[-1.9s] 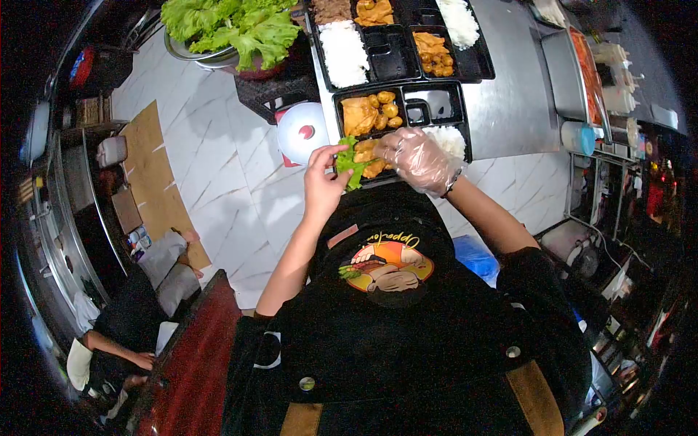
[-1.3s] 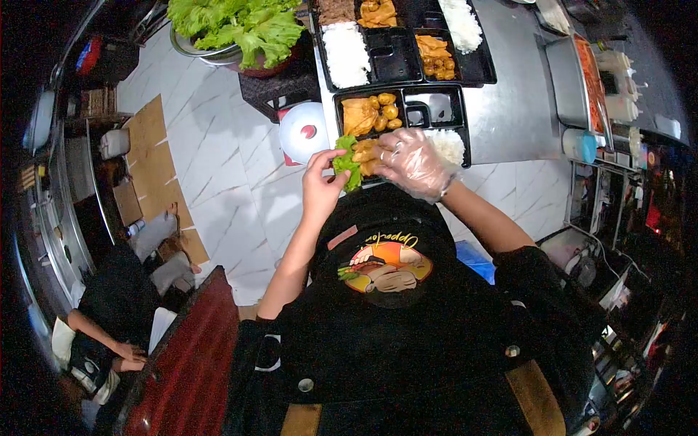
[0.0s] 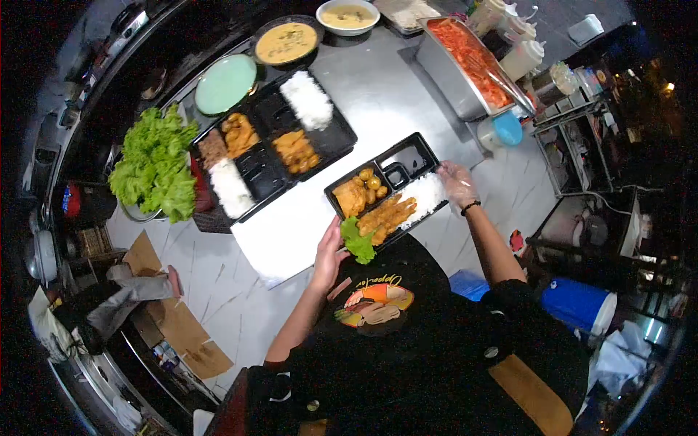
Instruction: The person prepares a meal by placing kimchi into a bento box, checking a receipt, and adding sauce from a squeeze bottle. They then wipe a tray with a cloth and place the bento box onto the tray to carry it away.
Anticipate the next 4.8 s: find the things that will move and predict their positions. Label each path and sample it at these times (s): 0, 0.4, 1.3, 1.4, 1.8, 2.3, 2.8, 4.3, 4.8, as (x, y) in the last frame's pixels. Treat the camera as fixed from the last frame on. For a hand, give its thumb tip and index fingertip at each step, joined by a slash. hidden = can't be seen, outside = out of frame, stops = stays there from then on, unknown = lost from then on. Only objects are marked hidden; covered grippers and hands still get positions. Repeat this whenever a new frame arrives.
black bento box with fried shrimp: (387, 194) (408, 163) stops
green lettuce leaf: (357, 240) (376, 207) stops
metal tongs: (499, 78) (499, 78) (500, 66) (499, 63) (518, 61) (508, 70) (508, 70) (524, 64) (490, 103)
portion of kimchi: hidden hidden hidden hidden hidden hidden hidden (484, 51) (436, 95)
left hand: (336, 226)/(340, 216) (364, 189)/(364, 180) (377, 286)/(376, 287) (389, 284)/(387, 285) (393, 283)/(392, 279) (368, 282)/(366, 280) (359, 281)/(359, 281) (362, 286)/(358, 287) (365, 275)/(360, 276)
right hand: (438, 169)/(439, 164) (460, 146)/(455, 137) (508, 65)/(514, 69) (518, 67)/(521, 69) (543, 72)/(543, 78) (526, 80)/(533, 78) (524, 77)/(532, 80) (549, 81)/(549, 81) (518, 120)/(518, 113)

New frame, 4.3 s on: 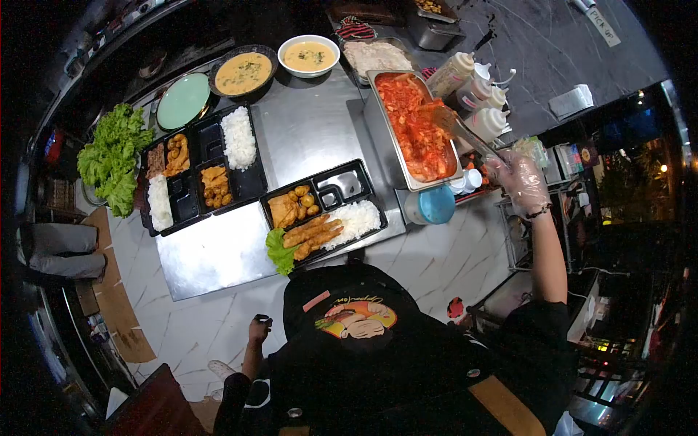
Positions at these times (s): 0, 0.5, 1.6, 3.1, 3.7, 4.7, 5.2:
metal tongs: (467, 133) (408, 174) (360, 184) (401, 167) (431, 151) stops
portion of kimchi: (433, 112) (365, 153) (343, 183) (357, 177) stops
left hand: (270, 317)/(268, 316) (273, 308)/(270, 306) (260, 310)/(258, 309) (262, 229)/(276, 218) (342, 260)/(343, 262) unknown
right hand: (492, 158)/(497, 157) (435, 198)/(440, 190) (383, 194)/(394, 188) (428, 186)/(439, 179) (539, 154)/(533, 160) unknown

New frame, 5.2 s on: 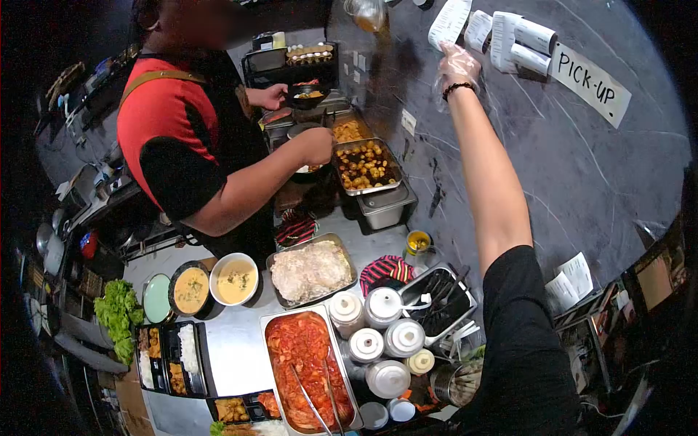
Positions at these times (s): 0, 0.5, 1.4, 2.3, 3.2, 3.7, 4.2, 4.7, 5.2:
white paper receipt: hidden (245, 86) hidden hidden hidden hidden hidden outside outside

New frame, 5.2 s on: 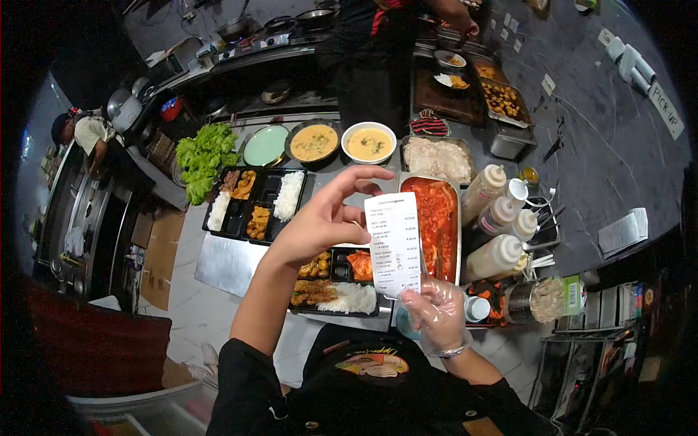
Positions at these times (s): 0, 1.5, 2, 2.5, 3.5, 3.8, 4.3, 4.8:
white paper receipt: (394, 244) (367, 234) (381, 245) (402, 257) (235, 277) (211, 286) (236, 302) (236, 295)
left hand: (373, 242)/(387, 174) (342, 255)/(356, 164) (359, 257)/(371, 178) (384, 278)/(393, 183) (202, 235)/(205, 226) (208, 258)/(208, 254) (236, 278)/(232, 261) (271, 287)/(270, 282)
right hand: (407, 293)/(402, 295) (378, 285)/(377, 290) (393, 296)/(390, 300) (416, 307)/(416, 306) (258, 317)/(266, 321) (220, 311)/(226, 316) (240, 319)/(246, 326) (295, 335)/(300, 335)

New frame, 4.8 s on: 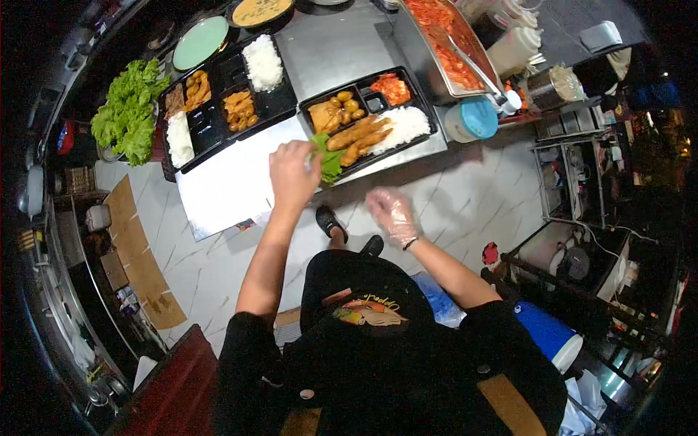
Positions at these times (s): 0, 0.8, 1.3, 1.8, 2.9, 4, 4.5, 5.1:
squeeze bottle of dark sauce: outside outside outside outside hidden (423, 134) (415, 119) (413, 116)
left hand: (319, 153)/(315, 147) (371, 146)/(360, 129) (424, 210)/(422, 199) (488, 66)/(482, 52) unknown
right hand: (370, 202)/(373, 198) (472, 72)/(475, 51) outside outside unknown

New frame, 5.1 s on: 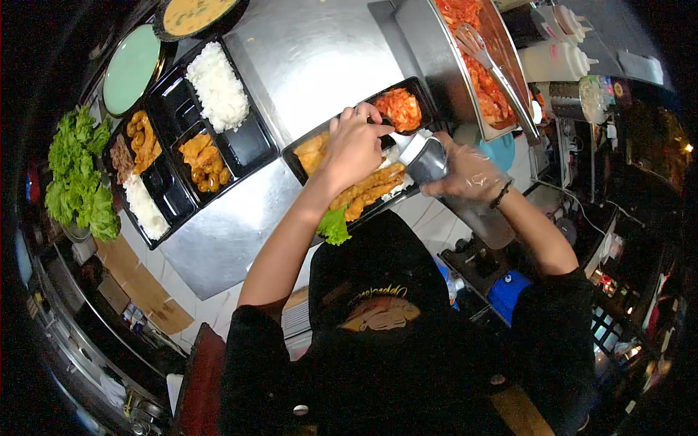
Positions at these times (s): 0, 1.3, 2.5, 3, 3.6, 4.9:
squeeze bottle of dark sauce: (434, 166) (435, 170) hidden outside outside outside

